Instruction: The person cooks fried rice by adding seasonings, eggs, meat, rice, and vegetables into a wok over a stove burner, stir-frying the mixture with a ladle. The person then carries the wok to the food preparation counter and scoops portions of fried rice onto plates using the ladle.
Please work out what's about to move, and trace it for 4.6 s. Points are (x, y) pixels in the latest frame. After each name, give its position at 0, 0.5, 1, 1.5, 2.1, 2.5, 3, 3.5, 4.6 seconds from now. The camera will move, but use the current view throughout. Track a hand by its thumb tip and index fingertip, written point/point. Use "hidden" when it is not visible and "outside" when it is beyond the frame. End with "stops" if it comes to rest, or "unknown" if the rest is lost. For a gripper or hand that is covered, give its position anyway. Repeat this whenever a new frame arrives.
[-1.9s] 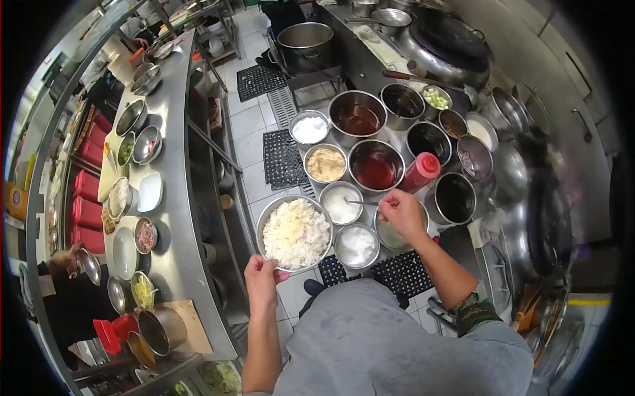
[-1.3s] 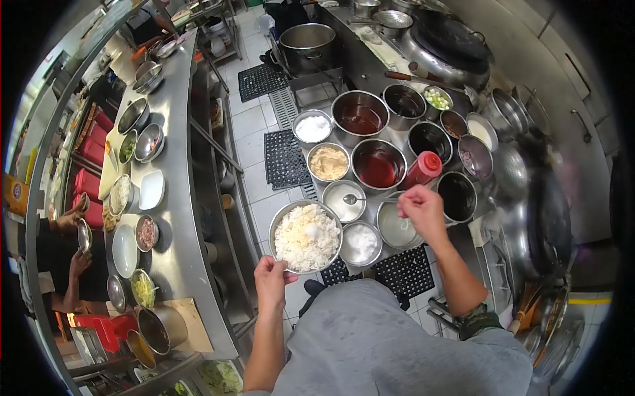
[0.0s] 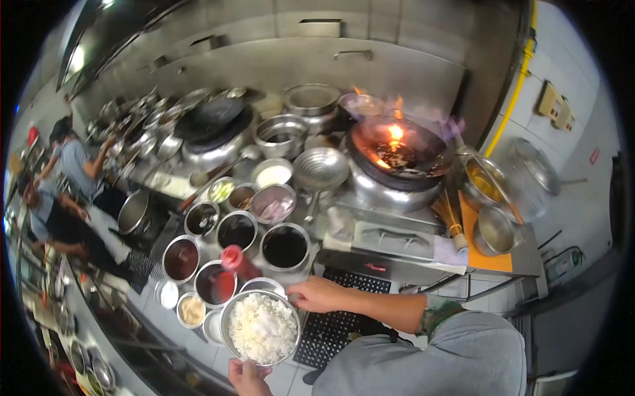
wide steel bowl for seasoned rice: (261, 328) (325, 175) (314, 175) (324, 167) (324, 167) (324, 167) (324, 167) (324, 167) hidden
long steel ladle with wooden handle: (488, 178) (490, 160) (490, 148) (446, 99) (451, 144) (480, 146) (446, 191) (294, 323) hidden
left hand: (249, 362)/(245, 363) (318, 190)/(316, 190) (311, 188)/(311, 189) (425, 179)/(418, 179) (427, 175)/(422, 171) (438, 204)/(433, 187) unknown
right hand: (292, 300)/(290, 291) (502, 198)/(504, 189) (502, 205)/(502, 202) (459, 156)/(457, 144) (456, 190)/(453, 180) (497, 191)/(492, 185) unknown

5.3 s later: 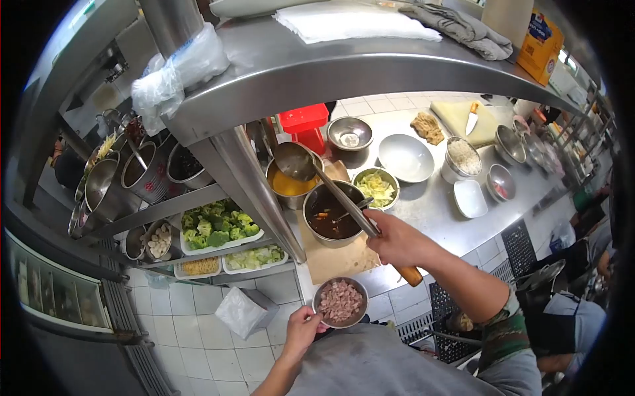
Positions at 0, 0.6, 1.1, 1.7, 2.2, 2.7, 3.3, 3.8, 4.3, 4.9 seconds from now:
long steel ladle with wooden handle: (340, 198) (342, 193) (354, 192) (358, 187) (431, 182) (475, 383) hidden hidden hidden hidden
small steel bowl for diced meat: (340, 302) (338, 307) (335, 287) (338, 225) (328, 179) (434, 242) hidden hidden hidden hidden
left hand: (321, 313)/(319, 318) (315, 322)/(314, 326) (313, 306)/(311, 309) (322, 239)/(319, 242) (321, 188)/(321, 189) (413, 234)/(410, 237) outside unknown
right hand: (372, 240)/(365, 212) (359, 209)/(359, 212) (378, 196)/(381, 198) (382, 179)/(382, 178) (468, 192)/(471, 197) outside unknown

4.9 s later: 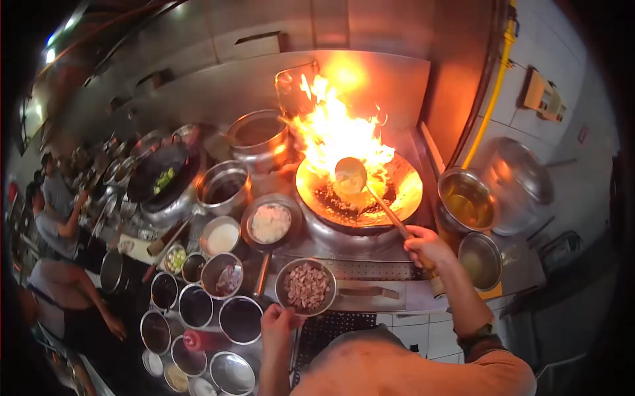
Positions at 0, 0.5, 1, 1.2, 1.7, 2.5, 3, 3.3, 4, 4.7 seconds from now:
long steel ladle with wooden handle: (384, 207) (399, 209) (403, 204) (394, 209) (394, 205) (390, 208) (407, 208) (395, 208) (416, 193) (409, 204)
right hand: (408, 245)/(403, 231) (425, 249)/(420, 230) (424, 248)/(420, 226) (418, 249)/(413, 229) (421, 246)/(417, 227) (423, 250)/(418, 229) (431, 248)/(424, 228) (431, 249)/(423, 230) (444, 230)/(441, 211) (440, 246)/(435, 226)

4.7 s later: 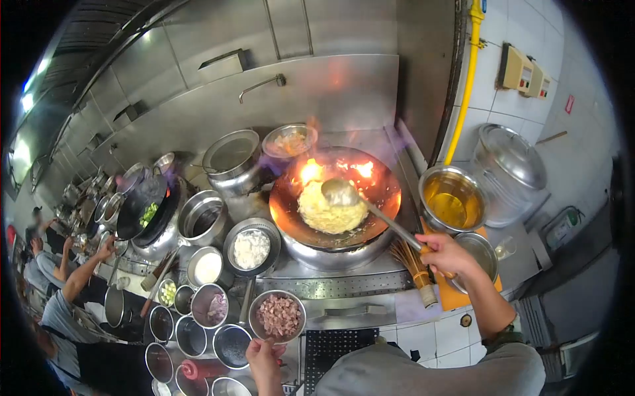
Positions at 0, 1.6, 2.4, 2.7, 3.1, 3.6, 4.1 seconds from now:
long steel ladle with wooden handle: (383, 218) (389, 218) (354, 261) (365, 266) (376, 227) (368, 202) (362, 211)
small steel bowl for diced meat: (277, 317) (273, 208) outside hidden hidden hidden hidden
left hand: (269, 338)/(267, 344) (271, 231)/(273, 231) outside outside (366, 339)/(353, 327) (368, 339)/(359, 328) (357, 320)/(362, 317)
right hand: (420, 259)/(414, 237) (445, 248)/(435, 227) (406, 248)/(396, 233) (403, 258)/(388, 243) (433, 257)/(425, 234) (413, 245)/(406, 225) (440, 252)/(426, 231)

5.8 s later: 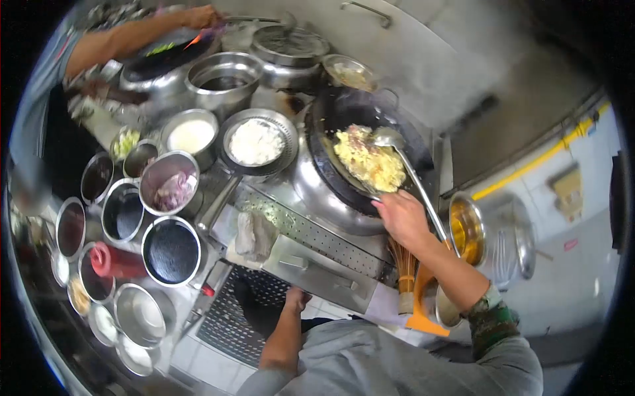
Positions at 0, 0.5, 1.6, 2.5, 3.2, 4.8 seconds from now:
wide steel bowl for seasoned rice: (256, 142) (256, 142) (256, 142) (260, 141) (255, 129) hidden
long steel ladle with wooden handle: (416, 182) (416, 182) (471, 199) (450, 173) (467, 189) hidden
large black wok: (372, 148) (370, 142) (386, 161) (379, 153) stops
left hand: (303, 281)/(305, 280) (303, 285)/(305, 285) (408, 224)/(402, 222) (255, 156)/(245, 151) (233, 137)/(233, 138) unknown
right hand: (377, 207)/(386, 206) (385, 191)/(398, 198) (472, 248)/(467, 229) (423, 246)/(425, 221) (452, 260)/(457, 230) unknown

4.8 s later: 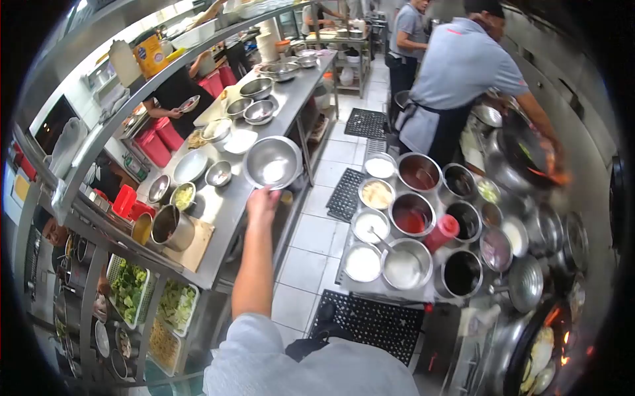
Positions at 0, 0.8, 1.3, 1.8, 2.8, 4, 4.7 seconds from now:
medium steel bowl for plain rice: (216, 130) (211, 130) (209, 130) (292, 139) (558, 345) (227, 217) hidden

